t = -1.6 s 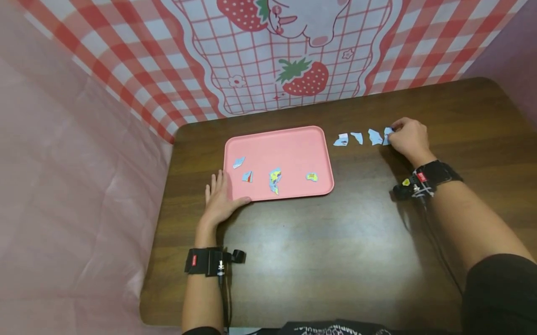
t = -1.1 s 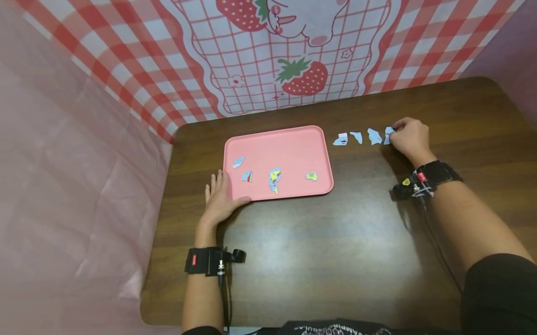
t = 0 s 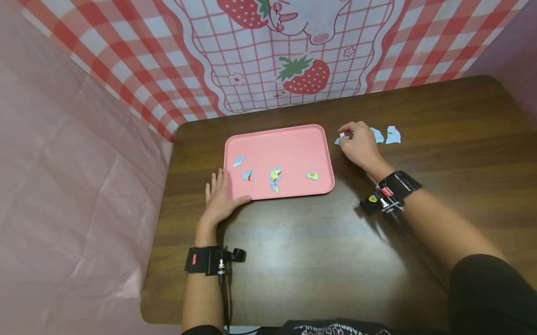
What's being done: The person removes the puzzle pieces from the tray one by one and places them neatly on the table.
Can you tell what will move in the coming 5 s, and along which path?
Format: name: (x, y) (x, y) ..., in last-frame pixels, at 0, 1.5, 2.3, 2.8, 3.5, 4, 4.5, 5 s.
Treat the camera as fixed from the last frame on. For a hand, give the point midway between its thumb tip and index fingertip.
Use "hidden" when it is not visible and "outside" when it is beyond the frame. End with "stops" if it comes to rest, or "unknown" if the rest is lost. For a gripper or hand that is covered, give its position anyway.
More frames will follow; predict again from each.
large blue and yellow puzzle piece: (275, 179) (275, 179) (273, 176) (270, 176) (272, 174) (279, 167) (295, 161) (321, 156)
right hand: (346, 135) (281, 176) (279, 173) (277, 169) (278, 166) (286, 159) (303, 152) (328, 147)

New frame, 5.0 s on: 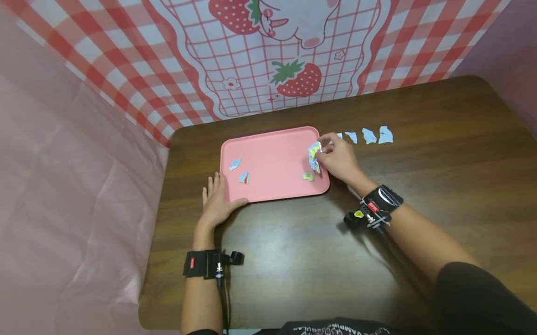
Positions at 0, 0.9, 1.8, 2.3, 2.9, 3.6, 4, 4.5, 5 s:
large blue and yellow puzzle piece: (315, 156) (332, 161) stops
small yellow puzzle piece: (308, 177) (308, 177) (308, 177) (308, 177) (308, 177) (305, 177) (306, 172) (324, 160) (351, 154)
right hand: (322, 148) (341, 153) (345, 155) (340, 151) (312, 174) (310, 175) (314, 168) (331, 156) (356, 149)

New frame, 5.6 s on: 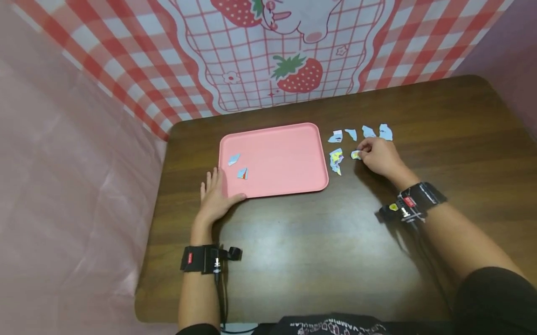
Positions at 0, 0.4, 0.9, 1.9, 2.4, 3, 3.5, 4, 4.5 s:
blue puzzle piece with red stripe: (243, 173) (243, 173) (243, 173) (243, 173) (243, 173) (244, 172) (247, 173) (254, 169) (276, 159)
right hand: (363, 152) (362, 152) (353, 147) (275, 170) (251, 168) (250, 171) (256, 170) (265, 166) (286, 158)

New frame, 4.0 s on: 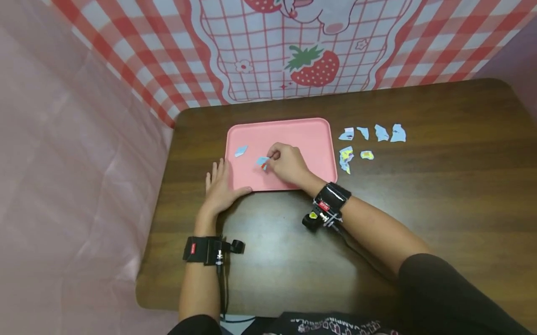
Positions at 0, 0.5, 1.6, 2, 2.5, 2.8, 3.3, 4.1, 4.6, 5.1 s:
blue puzzle piece with red stripe: (263, 163) (286, 155) (358, 151) (380, 150) (387, 156) stops
right hand: (274, 160) (296, 154) (367, 151) (390, 150) (394, 150) (393, 150) (397, 150) (386, 142) (367, 137) (315, 152)

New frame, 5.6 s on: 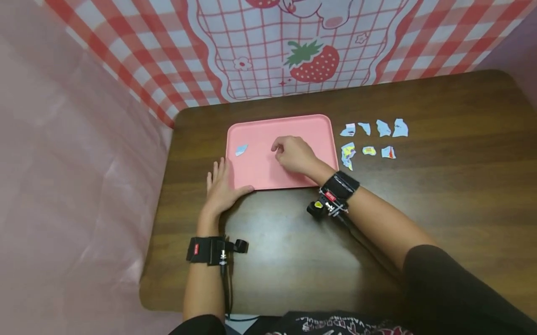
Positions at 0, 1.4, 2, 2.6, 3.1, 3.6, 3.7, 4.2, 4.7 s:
blue puzzle piece with white edge: (242, 150) (239, 152) (239, 157) (247, 160) (261, 157) (272, 154) (274, 154) (288, 154) (309, 150)
right hand: (281, 153) (247, 153) (248, 157) (254, 161) (266, 158) (277, 154) (279, 155) (291, 155) (316, 151)

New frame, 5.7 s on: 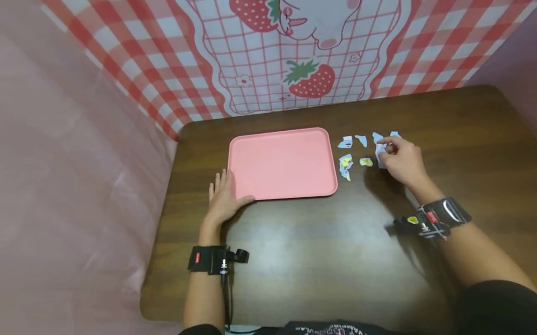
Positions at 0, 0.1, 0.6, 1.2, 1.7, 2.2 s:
blue puzzle piece with white edge: (380, 151) (390, 151) (397, 161) (399, 164) (401, 166) (402, 167)
right hand: (383, 149) (392, 150) (401, 155) (402, 159) (405, 163) (418, 155)

